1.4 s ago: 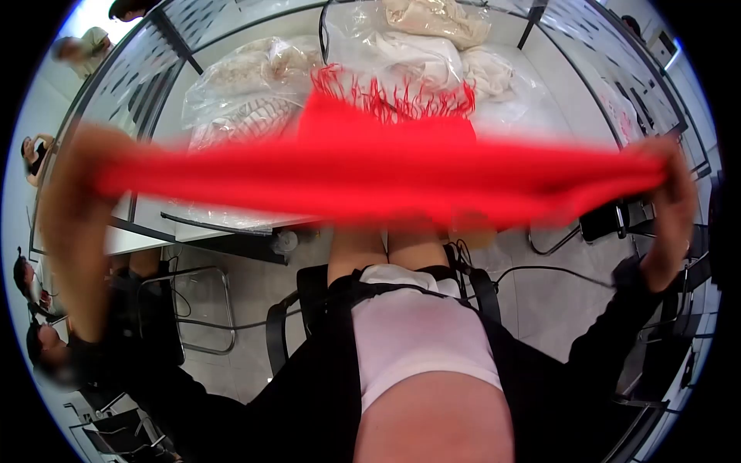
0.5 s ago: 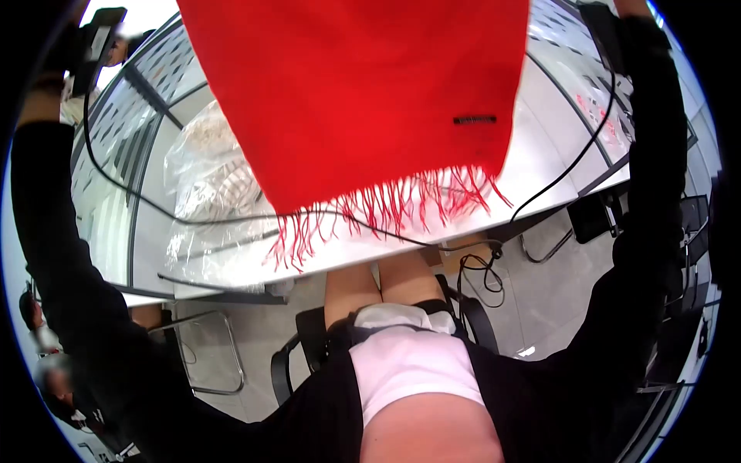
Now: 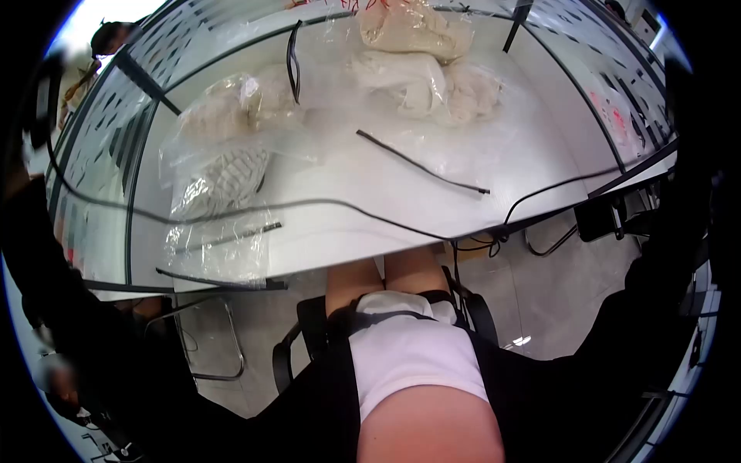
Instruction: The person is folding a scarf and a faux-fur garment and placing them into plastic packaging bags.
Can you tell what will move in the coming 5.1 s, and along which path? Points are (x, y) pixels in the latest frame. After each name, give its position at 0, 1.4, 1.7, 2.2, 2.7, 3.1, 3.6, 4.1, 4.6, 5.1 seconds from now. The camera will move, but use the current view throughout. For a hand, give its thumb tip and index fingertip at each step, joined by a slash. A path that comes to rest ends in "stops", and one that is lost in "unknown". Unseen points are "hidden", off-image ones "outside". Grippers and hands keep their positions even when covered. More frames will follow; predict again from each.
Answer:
red fringed scarf: hidden (383, 220) (379, 203) (383, 199) (379, 195) (382, 204) (362, 204) (371, 179) (369, 185) (372, 201)

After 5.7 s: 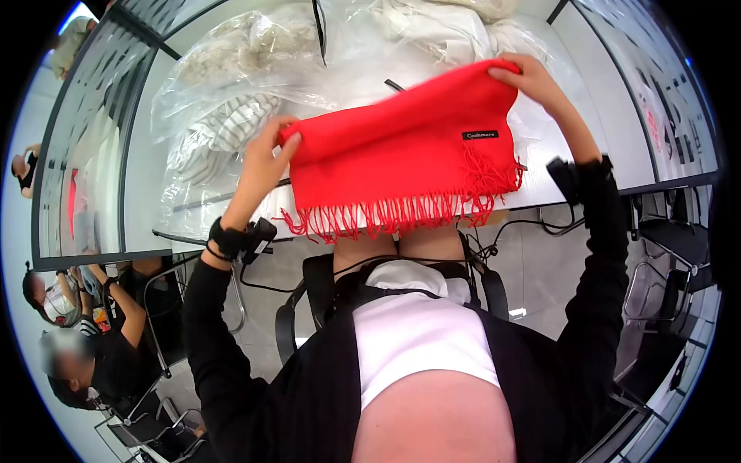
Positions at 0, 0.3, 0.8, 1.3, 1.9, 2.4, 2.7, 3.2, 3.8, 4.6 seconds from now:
red fringed scarf: (403, 153) (398, 133) (417, 146) (435, 163) (423, 154) (451, 96) (453, 52) (406, 101) (416, 97) (404, 114)
left hand: (295, 138)/(293, 122) (300, 92)/(287, 88) (385, 82)/(365, 78) (428, 93)/(422, 78) (409, 96)/(424, 75) (374, 61)/(374, 5) outside (360, 37)/(355, 33) (364, 65)/(362, 43) (310, 114)/(375, 105)
right hand: (491, 71)/(496, 73) (469, 53)/(474, 58) (437, 72)/(442, 73) (436, 85)/(438, 75) (425, 94)/(433, 64) outside unknown

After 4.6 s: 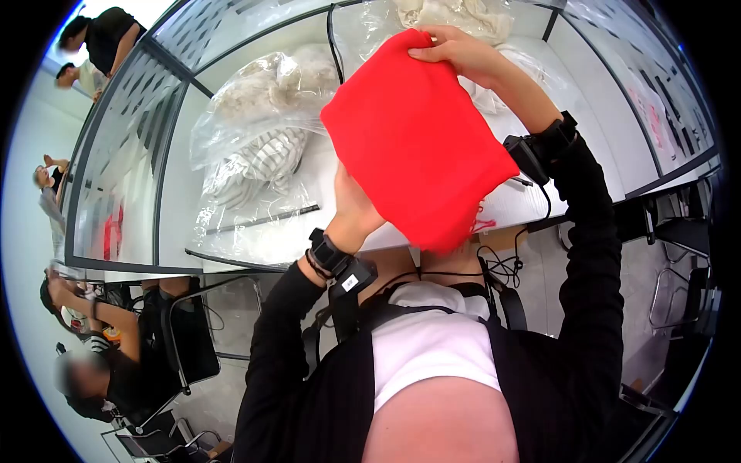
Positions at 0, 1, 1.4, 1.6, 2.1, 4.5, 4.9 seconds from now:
red fringed scarf: (417, 141) (61, 143) (128, 203) stops
cream ruffled garment: (457, 16) (457, 16) (457, 16) (457, 16) (457, 16) (403, 57) (411, 99)
clear plastic bag: (469, 19) (469, 19) (469, 19) (469, 19) (469, 19) (424, 109) (449, 131)
bagged beige faux-fur garment: (269, 90) (269, 90) (269, 90) (269, 90) (280, 75) (282, 48) (282, 48)
bagged off-white garment with black seal strip: (486, 95) (486, 95) (486, 95) (486, 95) (525, 67) (530, 82) (530, 82)
left hand: (336, 143)/(391, 134) (100, 84)/(96, 81) (244, 128)/(227, 105) (273, 139)/(263, 96) (234, 132)/(247, 94) outside (421, 82)/(421, 55)
right hand: (411, 52)/(403, 44) (409, 91)/(406, 96) (431, 127)/(431, 130) (456, 134)/(456, 121) (512, 156)/(500, 132) (493, 193)/(484, 190) (537, 224)/(527, 223)

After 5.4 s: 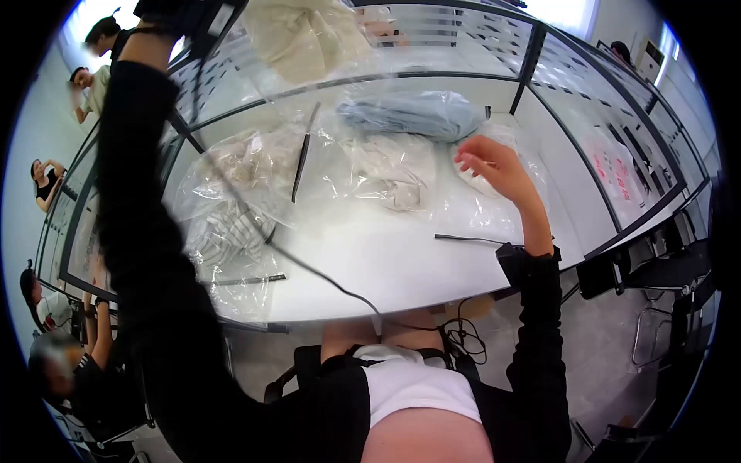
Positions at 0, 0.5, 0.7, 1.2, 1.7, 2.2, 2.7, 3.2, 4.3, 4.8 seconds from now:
cream ruffled garment: (349, 161) (307, 129) (307, 129) (319, 127) (253, 138) (265, 190) (280, 208) (335, 224) (359, 229) (355, 222)
clear plastic bag: (285, 125) (232, 64) (279, 62) (590, 62) (507, 62) (434, 94) stops

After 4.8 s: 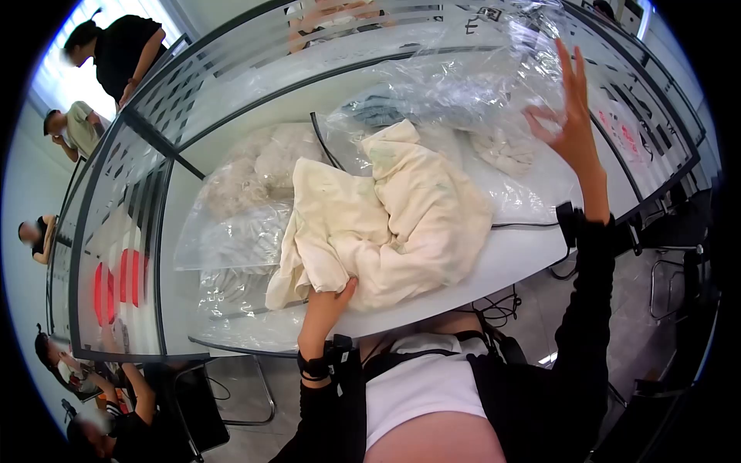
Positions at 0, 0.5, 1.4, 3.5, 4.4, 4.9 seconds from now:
cream ruffled garment: (382, 222) (382, 223) (389, 220) (560, 168) (551, 179) (551, 179)
clear plastic bag: (498, 75) (529, 36) (500, 99) stops
bagged beige faux-fur garment: (252, 171) (252, 171) (252, 171) (226, 104) (317, 204) (322, 202)
left hand: (355, 282)/(343, 275) (354, 284)/(342, 273) (369, 279)/(356, 243) (133, 22)/(137, 25) (271, 226)/(267, 235) (294, 233)/(289, 218)
right hand: (535, 109)/(534, 92) (561, 26)/outside (505, 158)/(499, 129) (587, 178)/(602, 149) (371, 184)/(378, 194) (387, 200)/(387, 193)

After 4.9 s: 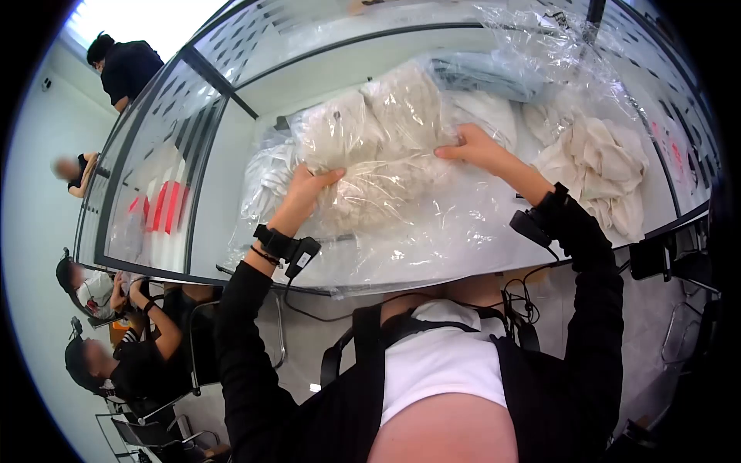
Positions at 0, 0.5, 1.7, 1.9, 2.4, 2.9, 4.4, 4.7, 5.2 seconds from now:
bagged beige faux-fur garment: (373, 148) (402, 118) (402, 118) (402, 118) (401, 120) (401, 124) (400, 120) (398, 123) (398, 130)
left hand: (342, 168)/(339, 155) (345, 143)/(319, 121) (358, 233)/(360, 236) (360, 235)/(361, 242) (360, 229)/(361, 243) (310, 216)/(312, 230) (317, 227)/(330, 234) stops
right hand: (437, 150)/(438, 145) (496, 117)/(508, 101) (373, 245)/(369, 234) (372, 246)/(368, 237) (376, 238)/(377, 233) (471, 203)/(473, 202) (500, 207)/(500, 196) (495, 207)/(495, 194) (493, 210)/(491, 200)

